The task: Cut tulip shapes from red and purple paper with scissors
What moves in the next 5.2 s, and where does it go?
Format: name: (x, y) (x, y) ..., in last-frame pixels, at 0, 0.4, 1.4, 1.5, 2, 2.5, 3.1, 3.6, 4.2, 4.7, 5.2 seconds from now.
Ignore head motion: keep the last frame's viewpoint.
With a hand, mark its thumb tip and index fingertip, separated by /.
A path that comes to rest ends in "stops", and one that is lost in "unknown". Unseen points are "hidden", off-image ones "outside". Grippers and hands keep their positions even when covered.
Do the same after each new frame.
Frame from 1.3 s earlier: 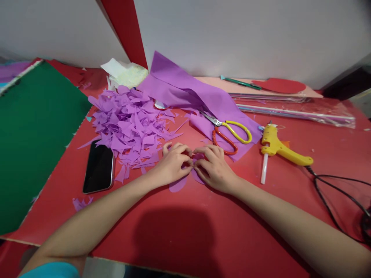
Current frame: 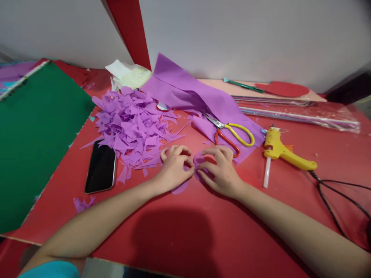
folded purple paper petal piece: (199, 164) (198, 164) (197, 162) (197, 163) (203, 162) (203, 157) (200, 160) (197, 163) stops
right hand: (200, 168)/(200, 168) (198, 168)/(199, 169) (198, 165)/(197, 167) (198, 165)/(197, 168) (212, 152)/(212, 161) (205, 157)/(207, 163) (208, 156)/(211, 154) (199, 169)/(198, 171) (198, 168)/(197, 170) (197, 168)/(197, 171) (201, 166)/(198, 168)

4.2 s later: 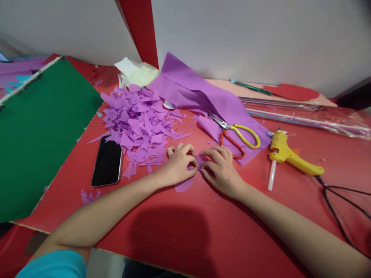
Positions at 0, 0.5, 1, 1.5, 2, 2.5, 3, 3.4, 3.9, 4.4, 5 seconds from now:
folded purple paper petal piece: (201, 161) (201, 161) (202, 162) (207, 157) (208, 156) (204, 162) (203, 162) (203, 163) (208, 158) (208, 158) (203, 163)
left hand: (196, 167)/(196, 169) (201, 171)/(195, 169) (198, 168)/(196, 169) (196, 156)/(196, 159) (196, 156)/(196, 158) (196, 166)/(195, 168) (195, 166)/(194, 168) (195, 166)/(194, 168) (198, 158)/(196, 161) (197, 159)/(196, 162) (196, 167)/(195, 170)
right hand: (202, 167)/(201, 169) (202, 166)/(201, 170) (205, 165)/(202, 167) (213, 156)/(214, 156) (216, 154)/(218, 165) (206, 168)/(205, 168) (205, 169)/(208, 170) (206, 169)/(207, 170) (212, 160)/(213, 151) (214, 157)/(217, 150) (203, 170)/(201, 171)

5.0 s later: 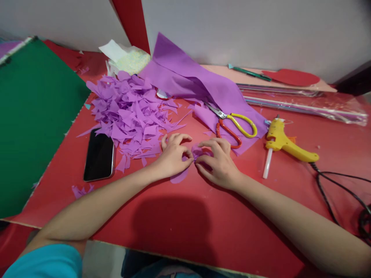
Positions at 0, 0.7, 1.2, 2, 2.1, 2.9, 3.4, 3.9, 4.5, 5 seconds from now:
folded purple paper petal piece: (199, 154) (197, 152) (197, 152) (201, 145) (201, 145) (201, 143) (202, 157) (201, 160) stops
left hand: (192, 158)/(190, 161) (191, 158)/(190, 161) (196, 160)/(191, 160) (192, 148)/(190, 152) (192, 148)/(190, 152) (190, 147)/(189, 150) (195, 159)/(193, 160) (194, 156)/(193, 157) (196, 159)/(195, 159) (196, 159)/(196, 157)
right hand: (199, 161)/(197, 162) (196, 159)/(197, 160) (197, 158)/(197, 161) (208, 150)/(212, 136) (207, 150)/(211, 138) (210, 149)/(213, 136) (200, 158)/(199, 153) (201, 157)/(199, 160) (194, 166)/(194, 153) (197, 164)/(197, 156)

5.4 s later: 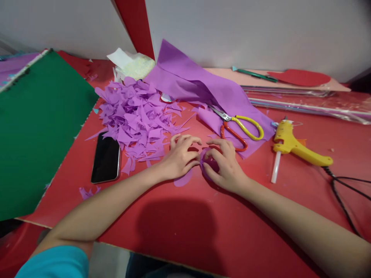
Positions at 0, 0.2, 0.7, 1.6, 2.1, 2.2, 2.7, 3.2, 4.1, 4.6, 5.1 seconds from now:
folded purple paper petal piece: (206, 162) (205, 162) (205, 163) (204, 154) (202, 153) (203, 152) (201, 151) (207, 149) (201, 162) (199, 162) (197, 161)
left hand: (201, 161)/(197, 160) (198, 158)/(196, 158) (197, 155)/(196, 157) (194, 151)/(193, 153) (193, 151)/(192, 152) (192, 150)/(192, 152) (192, 150)/(192, 151) (199, 152)/(197, 153) (197, 157)/(197, 158) (198, 157)/(196, 157) (195, 156)/(194, 157)
right hand: (206, 161)/(206, 160) (209, 159)/(207, 159) (208, 157)/(207, 159) (211, 152)/(209, 156) (207, 153)/(209, 159) (205, 154)/(209, 160) (207, 152)/(205, 156) (204, 159)/(203, 151) (199, 163)/(199, 160) (200, 160)/(201, 161) (202, 158)/(201, 161)

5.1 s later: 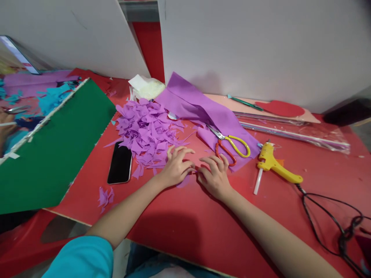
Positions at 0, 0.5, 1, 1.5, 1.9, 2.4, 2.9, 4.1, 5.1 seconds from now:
folded purple paper petal piece: (195, 171) hidden hidden hidden (202, 173) stops
left hand: (193, 167)/(193, 168) (196, 172)/(194, 170) (195, 170)/(193, 170) (195, 171)/(193, 170) (193, 170)/(194, 172) (194, 173)/(189, 176) (193, 171)/(190, 176) (191, 169)/(188, 173) (195, 172)/(192, 176)
right hand: (199, 170)/(198, 171) (197, 171)/(197, 173) (197, 173)/(195, 176) (198, 175)/(195, 179) (198, 176)/(195, 179) (196, 178)/(194, 181) (198, 176)/(194, 177) (196, 174)/(193, 177) (199, 176)/(195, 179)

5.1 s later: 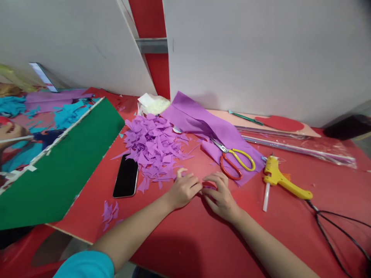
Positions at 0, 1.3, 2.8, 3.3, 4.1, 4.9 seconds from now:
folded purple paper petal piece: (206, 188) (212, 182) (197, 181) (198, 181) (200, 181) hidden
left hand: (201, 185)/(198, 189) (192, 179)/(193, 182) (191, 183)/(189, 178) stops
right hand: (205, 190)/(201, 192) (210, 178)/(208, 179) (194, 181)/(193, 182) (200, 183)/(197, 185) (198, 181)/(197, 183) (196, 181)/(194, 182)

